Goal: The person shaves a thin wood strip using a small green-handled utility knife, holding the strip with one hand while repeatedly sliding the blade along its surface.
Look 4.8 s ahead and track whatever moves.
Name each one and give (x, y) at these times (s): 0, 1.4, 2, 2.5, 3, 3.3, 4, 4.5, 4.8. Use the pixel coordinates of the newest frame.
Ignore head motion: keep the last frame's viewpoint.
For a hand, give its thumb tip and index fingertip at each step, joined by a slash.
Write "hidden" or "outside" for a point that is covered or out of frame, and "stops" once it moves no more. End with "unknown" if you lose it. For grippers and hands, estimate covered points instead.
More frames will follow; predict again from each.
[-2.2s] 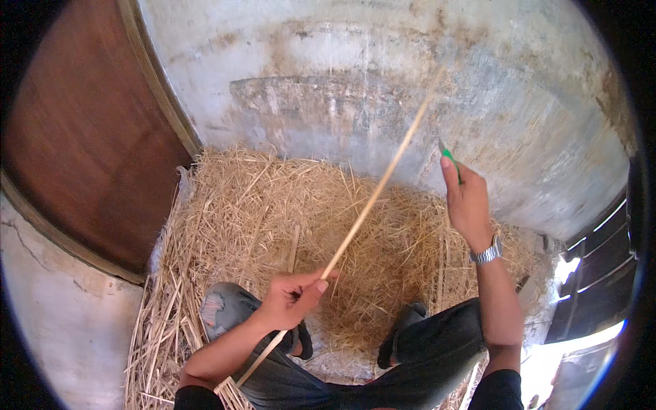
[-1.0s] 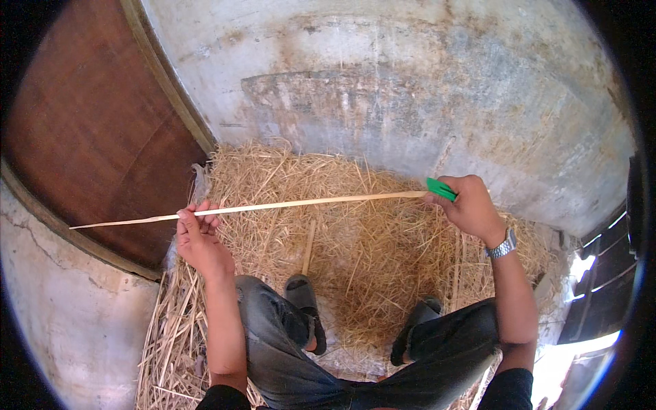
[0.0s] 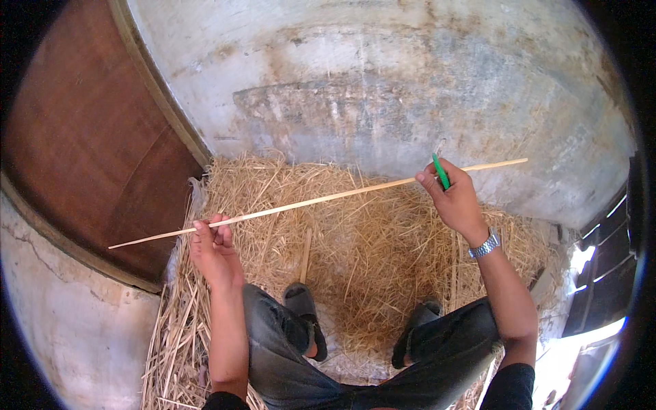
long thin wood strip: (320, 200) (383, 154) (393, 174) (371, 196) (373, 235) (383, 206) (372, 187) (364, 187) (396, 217)
green-handled utility knife: (442, 174) (387, 226) (352, 255) (395, 209) (407, 203) (404, 206) (373, 243) (368, 226) (460, 159)
left hand: (194, 223)/(206, 221) (318, 250)/(330, 258) (323, 260)/(333, 256) (334, 259)/(342, 250) (347, 276)/(356, 265) (346, 279)/(348, 259) (336, 268)/(348, 260) (325, 279)/(335, 269) (330, 307)/(341, 299)
right hand: (422, 176)/(432, 178) (379, 236)/(396, 228) (346, 268)/(359, 253) (366, 224)/(370, 224) (380, 216)/(399, 211) (371, 220)/(391, 211) (368, 254)/(392, 252) (365, 232)/(386, 230) (453, 145)/(461, 172)

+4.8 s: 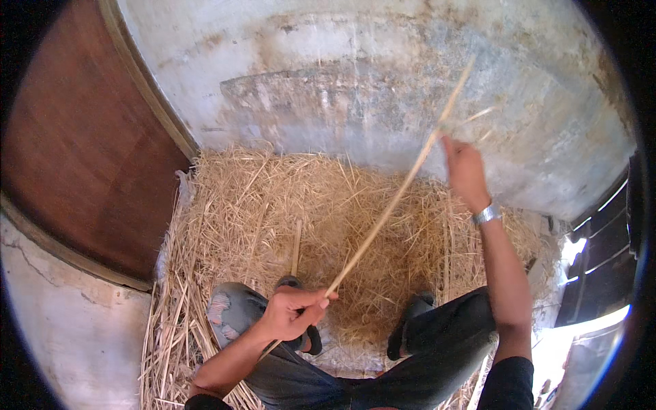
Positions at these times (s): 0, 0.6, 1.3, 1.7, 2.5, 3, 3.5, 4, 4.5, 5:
long thin wood strip: (390, 209) (399, 209) (357, 187) (360, 202) (368, 221) (336, 234) (343, 226) (377, 255) (342, 232) (376, 219)
green-handled utility knife: (454, 150) (460, 150) (356, 229) (401, 166) (408, 189) (384, 182) (362, 238) (370, 220) (379, 200) (425, 161)
left hand: (324, 304)/(335, 295) (336, 294)/(348, 298) (317, 263)/(329, 274) (320, 277)/(328, 287) (338, 278)/(349, 279) (320, 280)/(333, 269) (320, 275)/(335, 264) (331, 298)/(343, 290) (328, 277)/(337, 261) (330, 287)/(343, 292)
right hand: (447, 135)/(454, 162) (437, 143)/(430, 159) (350, 249)/(376, 245) (403, 163)/(419, 181) (381, 203)/(381, 200) (388, 189)/(404, 192) (363, 242)/(380, 237) (456, 131)/(457, 152) (357, 212)/(367, 216) (394, 163)/(405, 188)

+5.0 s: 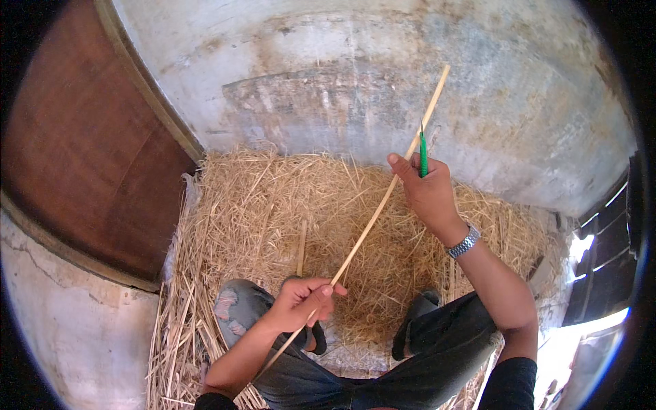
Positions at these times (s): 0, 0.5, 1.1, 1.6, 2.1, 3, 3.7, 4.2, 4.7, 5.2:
long thin wood strip: (374, 217) (362, 204) (393, 207) (372, 177) (338, 179) (390, 183) (348, 183) (340, 188) (372, 218) (373, 217)
green-handled utility knife: (423, 157) (374, 204) (452, 143) (396, 184) (333, 246) (427, 155) (343, 257) (364, 199) (441, 142) (436, 141)
left hand: (328, 286)/(343, 291) (321, 267)/(343, 276) (326, 290)/(344, 294) (319, 279)/(332, 267) (311, 268)/(319, 253) (323, 290)/(337, 279) (311, 268)/(326, 264) (308, 268)/(322, 261) (323, 291)/(337, 283) (319, 294)/(333, 287)
right hand: (392, 160)/(404, 185) (344, 221)/(373, 234) (431, 131)/(427, 155) (389, 192)/(395, 196) (330, 257)/(355, 249) (399, 163)/(393, 172) (338, 269)/(367, 262) (355, 209)/(381, 215) (429, 132)/(444, 154) (427, 134)/(442, 157)

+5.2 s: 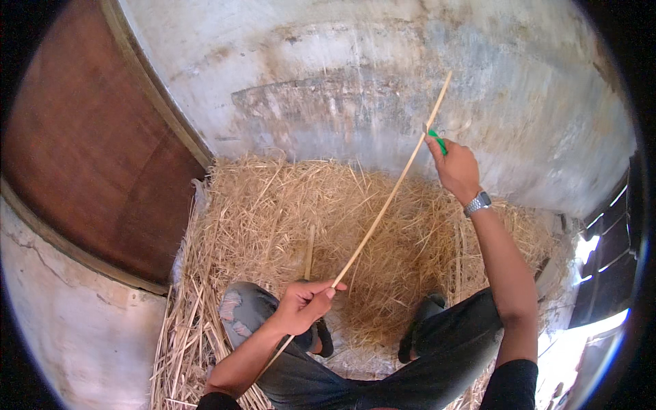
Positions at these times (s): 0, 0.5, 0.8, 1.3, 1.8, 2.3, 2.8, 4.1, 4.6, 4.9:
long thin wood strip: (379, 217) (372, 213) (385, 223) (374, 208) (382, 211) (365, 197) (354, 205) (379, 212) (393, 217) (404, 219)
green-handled utility knife: (439, 142) (448, 139) (436, 144) (470, 143) (440, 154) (356, 239) (368, 225) (449, 146) (459, 142) (478, 143)
left hand: (328, 293)/(341, 285) (323, 293)/(337, 286) (331, 302)/(343, 292) (320, 293)/(336, 287) (328, 297)/(342, 288) (327, 284)/(337, 272) (319, 289)/(326, 276) (329, 297)/(338, 284) (335, 301)/(344, 286) (341, 301)/(352, 288)
right hand: (429, 137)/(445, 158) (427, 139)/(435, 136) (433, 144)/(433, 134) (448, 128)/(445, 138) (413, 152)/(412, 162) (349, 247)/(368, 242) (366, 219)/(387, 224) (426, 143)/(432, 152) (442, 139)/(446, 156) (474, 122)/(477, 139)

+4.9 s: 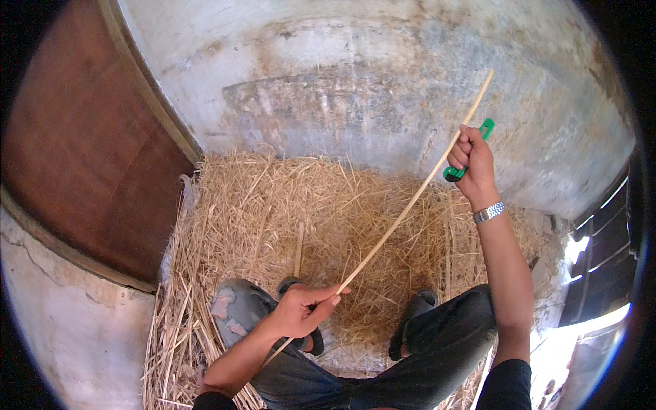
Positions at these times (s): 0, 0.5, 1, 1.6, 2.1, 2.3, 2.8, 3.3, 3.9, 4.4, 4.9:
long thin wood strip: (400, 218) (394, 200) (372, 215) (331, 223) (336, 233) (340, 224) (339, 224) (351, 225) (356, 222) (384, 214) (364, 201)
green-handled utility knife: (475, 146) (488, 139) (419, 170) (358, 218) (368, 202) (369, 195) (400, 178) (401, 182) (383, 200) (443, 153) (366, 221)
left hand: (335, 301)/(347, 287) (316, 308)/(329, 298) (336, 290)/(348, 275) (318, 265)/(328, 246) (323, 273)/(332, 254) (326, 270)/(335, 251) (322, 277)/(328, 256) (324, 280)/(333, 263) (328, 276)/(343, 267) (338, 289)/(348, 277) (331, 275)/(340, 263)
right hand: (471, 125)/(474, 141) (466, 125)/(455, 125) (394, 174)/(392, 187) (350, 229)/(368, 230) (359, 213)/(375, 211) (358, 203)/(374, 211) (377, 180)/(386, 202) (379, 188)/(386, 207) (359, 206)/(362, 213) (428, 139)/(415, 158) (344, 234)/(356, 238)

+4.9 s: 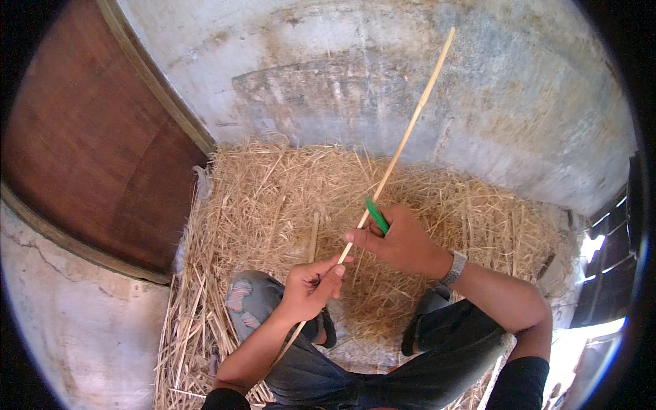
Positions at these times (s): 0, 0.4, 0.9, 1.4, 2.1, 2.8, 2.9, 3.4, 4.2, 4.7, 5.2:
long thin wood strip: (376, 195) (405, 189) (371, 176) (367, 180) (393, 199) (390, 183) (371, 183) (372, 184) (396, 208) (401, 206) (384, 191)
green-handled utility knife: (377, 216) (454, 147) (380, 205) (400, 166) (437, 160) (526, 125) (490, 134) (378, 212) (466, 140) (468, 143) (408, 190)
left hand: (341, 272)/(351, 259) (336, 289)/(351, 281) (329, 281)/(336, 262) (325, 286)/(331, 269) (340, 294)/(352, 269) (325, 294)/(338, 274) (318, 285)/(335, 267) (324, 285)/(337, 263) (331, 298)/(344, 280) (334, 298)/(349, 280) (328, 286)/(346, 268)
right hand: (354, 230)/(367, 234) (424, 142)/(424, 158) (369, 216)/(394, 216) (394, 172)/(414, 181) (413, 155)/(421, 160) (501, 111)/(499, 120) (482, 125)/(485, 134) (377, 223)/(398, 220) (457, 128)/(463, 155) (446, 132)/(437, 145) (374, 207)/(388, 217)

